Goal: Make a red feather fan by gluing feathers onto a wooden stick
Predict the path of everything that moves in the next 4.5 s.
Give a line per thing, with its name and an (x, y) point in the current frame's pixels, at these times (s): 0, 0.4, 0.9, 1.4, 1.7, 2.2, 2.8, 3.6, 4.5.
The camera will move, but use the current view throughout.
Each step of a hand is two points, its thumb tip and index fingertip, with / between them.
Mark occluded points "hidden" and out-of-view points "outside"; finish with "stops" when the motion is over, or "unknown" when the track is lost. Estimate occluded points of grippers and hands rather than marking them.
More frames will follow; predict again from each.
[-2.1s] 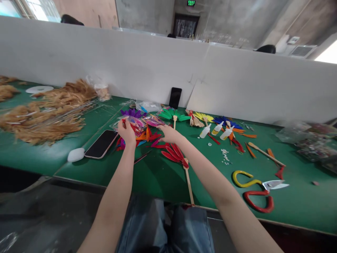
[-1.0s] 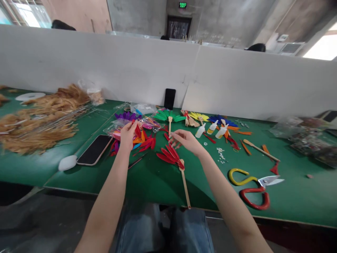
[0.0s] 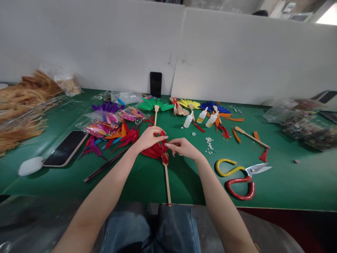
left hand: (169, 138)/(164, 141) (168, 139)/(162, 142) (167, 138)/(160, 143) (167, 139)/(161, 143) (165, 136)/(162, 139) (153, 123)/(156, 126) (155, 126)/(156, 126) stops
right hand: (166, 145)/(167, 150) (164, 151)/(170, 150) (162, 152)/(170, 150) (162, 153)/(170, 151) (162, 153)/(170, 151) (162, 152)/(169, 152) (161, 156)/(172, 153) (162, 160)/(172, 155) (163, 157)/(173, 155)

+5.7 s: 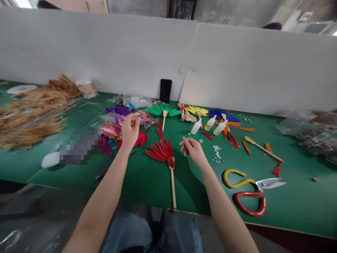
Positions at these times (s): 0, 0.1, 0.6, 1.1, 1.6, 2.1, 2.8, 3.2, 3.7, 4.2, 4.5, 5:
red feather: hidden hidden hidden hidden hidden (133, 137) (127, 137) (127, 137) (117, 124) (114, 122) (137, 140) (129, 132)
orange feather: hidden hidden hidden hidden hidden hidden (133, 132) (133, 132) (129, 122) (145, 144) (144, 145) (138, 137)
left hand: (139, 119)/(139, 115) (131, 122)/(131, 118) (143, 141)/(137, 130) (136, 139)/(135, 134) (137, 138)/(137, 137) (134, 138)/(137, 136) (131, 134)/(133, 132) (130, 134)/(132, 131) (121, 119)/(122, 115) (120, 119)/(121, 117) (141, 144)/(145, 140) (131, 135)/(133, 130)
right hand: (184, 137)/(182, 144) (182, 138)/(181, 145) (180, 140)/(181, 147) (183, 138)/(182, 145) (180, 139)/(178, 147) (180, 140)/(179, 146) (178, 143)/(178, 145) (186, 136)/(176, 145) (181, 139)/(179, 149) (185, 135)/(181, 148) stops

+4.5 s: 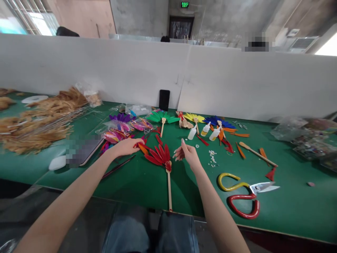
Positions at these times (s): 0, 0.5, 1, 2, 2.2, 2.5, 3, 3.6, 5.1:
red feather: (137, 145) (130, 138) (139, 143) (168, 159) (169, 160) (167, 160) (161, 170) (158, 176) (158, 177)
orange feather: (143, 149) (138, 142) (137, 145) stops
left hand: (140, 149)/(144, 145) (132, 140)/(134, 136) (144, 159)/(149, 157) (174, 144)/(175, 141) (175, 144)/(177, 141) (175, 143)/(176, 140) (175, 148)/(179, 144) (174, 152)/(179, 149) (171, 152)/(174, 149)
right hand: (183, 140)/(177, 152) (182, 140)/(178, 148) (205, 193)/(194, 182) (162, 173)/(162, 178) (165, 173)/(162, 176) (165, 172)/(166, 179) (182, 165)/(178, 155) (181, 169)/(171, 159) (177, 166)/(167, 158)

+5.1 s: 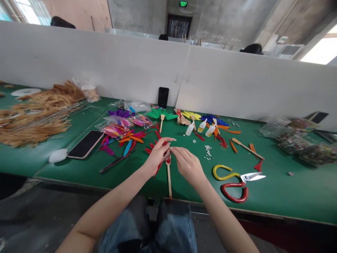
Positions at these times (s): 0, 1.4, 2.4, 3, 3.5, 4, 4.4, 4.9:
red feather: (160, 166) (172, 145) (155, 130) (164, 139) (172, 142) stops
left hand: (172, 143)/(175, 141) (178, 133)/(181, 130) (160, 129)/(162, 134) (171, 138)/(165, 144) (176, 141)/(167, 144) (175, 145)/(172, 147) (175, 145)/(171, 148) (163, 130)/(164, 131)
right hand: (177, 156)/(168, 150) (168, 153)/(172, 163) (161, 168)/(158, 174) (166, 171)/(158, 178) (184, 140)/(184, 150) (170, 150)/(175, 155) (171, 149)/(173, 155) (172, 146)/(174, 152)

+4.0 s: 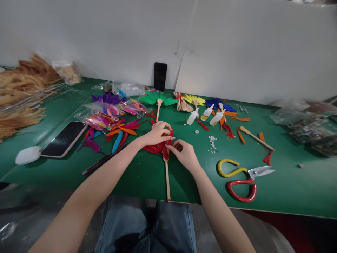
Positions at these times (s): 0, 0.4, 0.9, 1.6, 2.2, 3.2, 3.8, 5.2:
left hand: (174, 138)/(169, 141) (174, 139)/(169, 142) (158, 121)/(160, 121) (156, 133)/(158, 131) (160, 138)/(165, 135) (164, 158)/(166, 144) (167, 175)/(170, 157) (162, 171)/(168, 155)

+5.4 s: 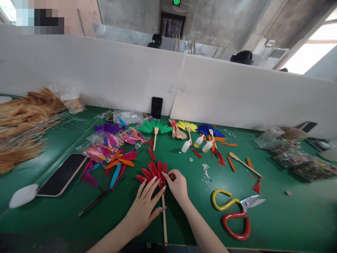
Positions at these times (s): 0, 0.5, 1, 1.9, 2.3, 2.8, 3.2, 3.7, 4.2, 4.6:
red feather: (165, 169) (163, 170) (163, 170) (162, 172) (162, 172) (162, 172) (161, 172) (167, 160) (169, 163) (169, 163)
small white glue bottle: (186, 146) (186, 146) (186, 146) (186, 146) (186, 146) (183, 168) (182, 192) (191, 205) (191, 207) (175, 209)
left hand: (160, 207)/(166, 189) (160, 206)/(166, 190) (156, 200)/(164, 186) (145, 186)/(150, 177) (145, 184)/(149, 175) (151, 178)/(153, 170) (168, 169)/(163, 166) (168, 153)/(162, 153) (167, 166)/(170, 158) (166, 210)/(178, 197)
right hand: (165, 172)/(168, 179) (164, 173)/(168, 179) (165, 172)/(167, 179) (181, 164)/(182, 161) (182, 148)/(192, 141) (183, 167)/(183, 161) (182, 195)/(179, 186) (192, 208)/(188, 198) (193, 209)/(191, 191) (180, 203)/(180, 186)

